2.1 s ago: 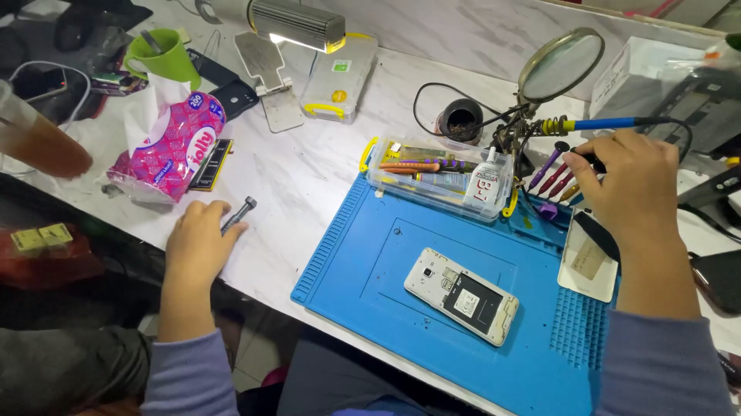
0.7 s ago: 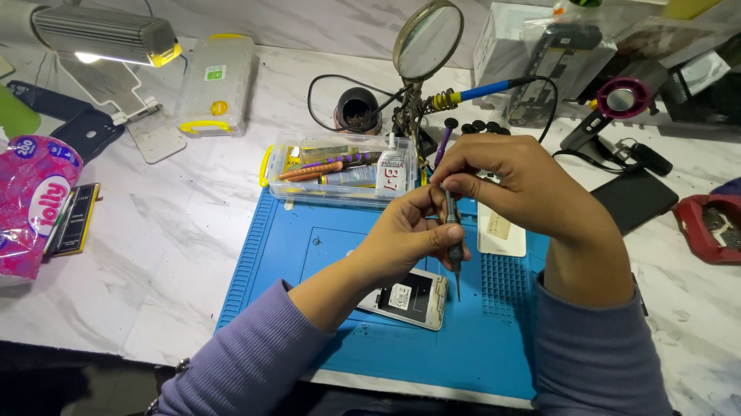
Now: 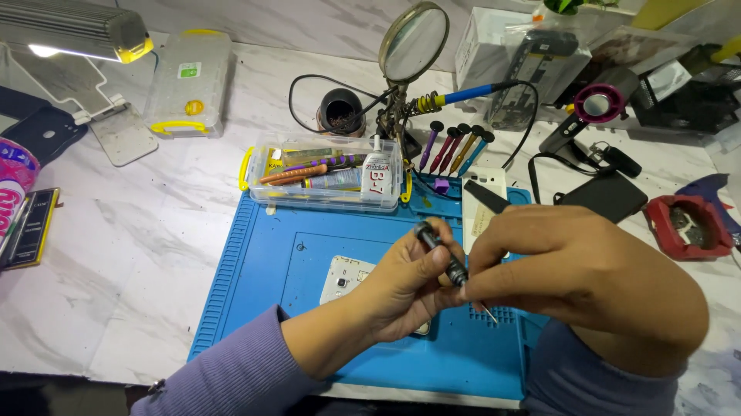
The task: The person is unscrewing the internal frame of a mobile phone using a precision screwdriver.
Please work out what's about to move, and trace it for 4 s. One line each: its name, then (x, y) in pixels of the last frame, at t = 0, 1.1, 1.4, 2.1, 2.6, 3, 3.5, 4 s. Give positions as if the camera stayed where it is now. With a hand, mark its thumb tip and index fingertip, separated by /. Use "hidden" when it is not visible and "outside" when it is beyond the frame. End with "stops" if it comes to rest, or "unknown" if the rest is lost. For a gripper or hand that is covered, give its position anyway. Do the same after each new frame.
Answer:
dark grey precision screwdriver: (449, 265) (487, 312) (488, 312) (490, 306) (486, 285) (488, 287) (471, 238) (367, 182)
left hand: (444, 253)/(447, 242) (465, 323)/(488, 327) (471, 337)/(486, 339) (476, 335)/(490, 328) (470, 307)/(490, 335) (462, 301)/(478, 334) (453, 258)/(459, 284) (339, 152)/(341, 165)
right hand: (482, 298)/(465, 295) (531, 285)/(498, 292) (515, 294)/(503, 282) (564, 286)/(526, 284) (524, 213)/(538, 234) (633, 189)/(616, 226) (507, 196)/(514, 194) (405, 210)/(427, 216)

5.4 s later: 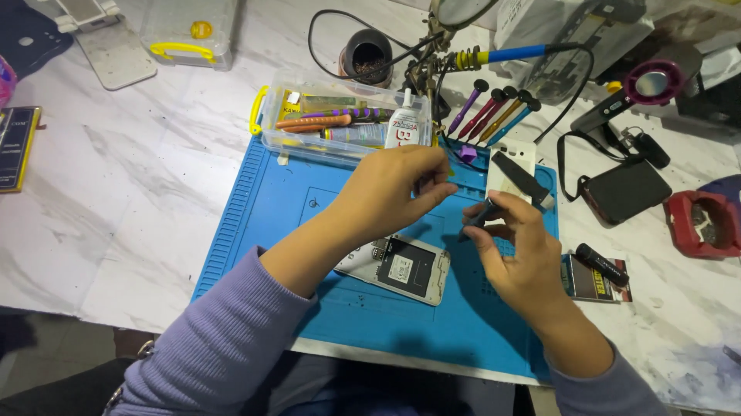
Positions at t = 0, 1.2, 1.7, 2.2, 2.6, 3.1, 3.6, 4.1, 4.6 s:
dark grey precision screwdriver: (479, 217) (475, 231) (468, 242) (473, 240) (471, 241) (468, 242) (466, 244) stops
left hand: (448, 189)/(441, 183) (421, 248)/(415, 239) stops
right hand: (470, 228)/(494, 192) (453, 238)/(489, 210) (445, 248)/(482, 228) (453, 245)/(490, 232) (451, 246)/(486, 230) (446, 246)/(483, 229) (446, 248)/(480, 230) (452, 252)/(481, 230) (452, 250)/(473, 226)

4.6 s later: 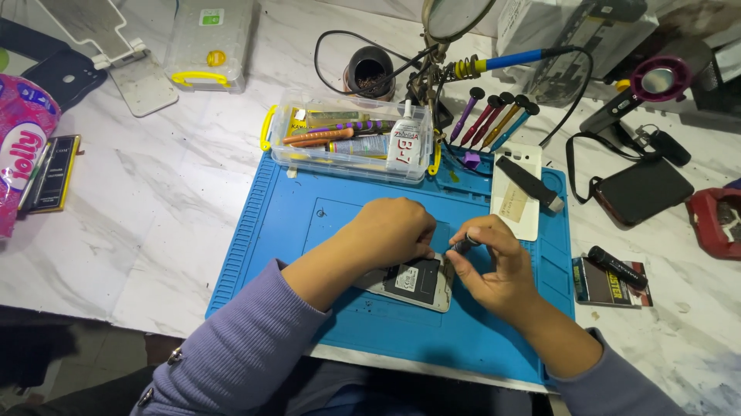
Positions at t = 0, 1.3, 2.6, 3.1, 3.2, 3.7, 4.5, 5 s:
left hand: (425, 253)/(417, 246) (438, 258)/(435, 246) (443, 258)/(440, 252) (443, 256)/(445, 250) (443, 255)/(443, 250) (439, 256)/(439, 252) (439, 259)/(436, 252) (443, 263)/(440, 254)
right hand: (453, 253)/(470, 228) (461, 244)/(472, 213) (458, 251)/(468, 217) (462, 249)/(474, 218) (460, 250)/(472, 216) (466, 243)/(484, 207) (465, 245)/(486, 209) (468, 249)/(485, 217)

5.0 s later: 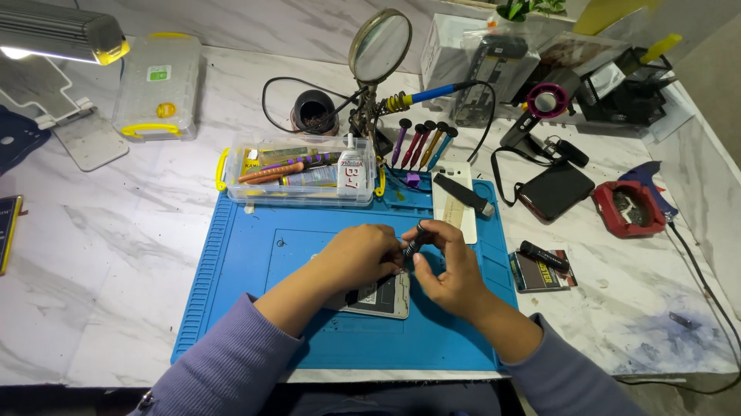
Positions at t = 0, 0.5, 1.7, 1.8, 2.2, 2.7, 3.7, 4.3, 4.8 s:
dark grey precision screwdriver: (412, 246) (413, 242) (417, 243) (415, 246) (416, 245) (446, 230) (420, 256) (419, 255) (431, 256)
left hand: (396, 271)/(392, 264) (398, 271)/(394, 263) (396, 269)/(395, 262) (397, 270)/(395, 261) (400, 271)/(397, 264) (399, 267)/(399, 264) (335, 356)/(385, 378) (339, 370)/(389, 394) (381, 320)/(400, 253)
right hand: (414, 254)/(422, 224) (416, 250)/(426, 216) (413, 252)/(427, 217) (418, 252)/(428, 219) (416, 254)/(429, 220) (438, 241)/(465, 208) (421, 268)/(421, 232) (416, 269)/(420, 233) (419, 269)/(440, 234)

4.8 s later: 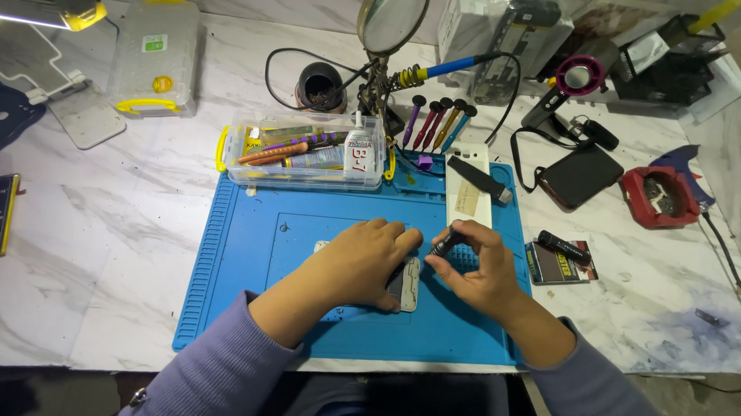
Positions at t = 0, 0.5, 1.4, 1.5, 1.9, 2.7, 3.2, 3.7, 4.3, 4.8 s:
dark grey precision screwdriver: (443, 245) (455, 233) (465, 221) (437, 239) (389, 290) (406, 220) (398, 231) (405, 217) (410, 217) (414, 217)
white smartphone with back cover removed: (367, 277) (373, 263) (328, 218) (328, 216) (330, 213) (342, 222) (343, 234) (345, 237) (353, 243) (355, 246)
left hand: (389, 310)/(410, 240) (406, 296)/(412, 235) (339, 202)/(379, 159) (339, 198)/(380, 158) (337, 193)/(381, 155) (361, 205)/(383, 171) (371, 220)/(388, 179) (373, 228)/(389, 180) (375, 253)/(394, 178) (383, 256)/(397, 178)
right hand: (430, 258)/(455, 221) (440, 242)/(471, 211) (461, 232)/(468, 192) (442, 247)/(427, 214) (394, 277)/(370, 262) (407, 230)/(396, 213) (407, 227)/(398, 223) (419, 212)/(404, 212) (411, 229)/(411, 225) (424, 219)/(420, 212)

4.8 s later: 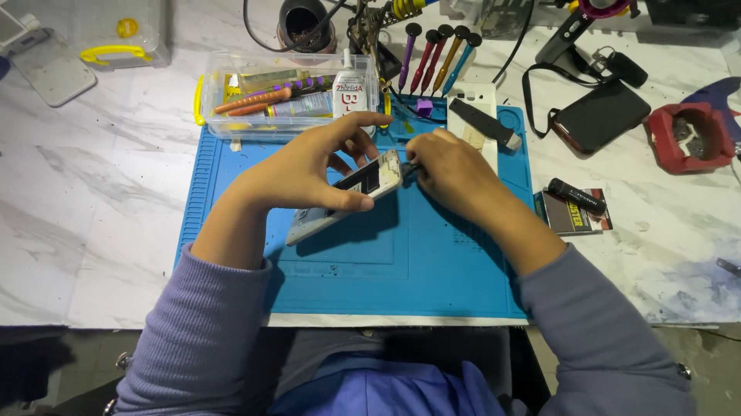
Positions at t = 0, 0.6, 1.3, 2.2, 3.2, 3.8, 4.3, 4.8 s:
dark grey precision screwdriver: (411, 168) (443, 148) (452, 182) (435, 193) (420, 205) (432, 194) stops
white smartphone with back cover removed: (345, 199) (367, 222) stops
left hand: (371, 207)/(387, 120) (386, 251)/(423, 182) (401, 205)/(409, 187) (407, 207)/(408, 194) (406, 212)/(410, 203) (409, 212)/(412, 198) (410, 217)/(411, 205) (408, 219)/(411, 203)
right hand: (422, 170)/(418, 162) (436, 157)/(436, 136) (443, 185)/(452, 163) (423, 200)/(445, 169) (416, 215)/(420, 189) (423, 206)/(432, 172) (426, 201)/(437, 165) (425, 202)/(439, 161)

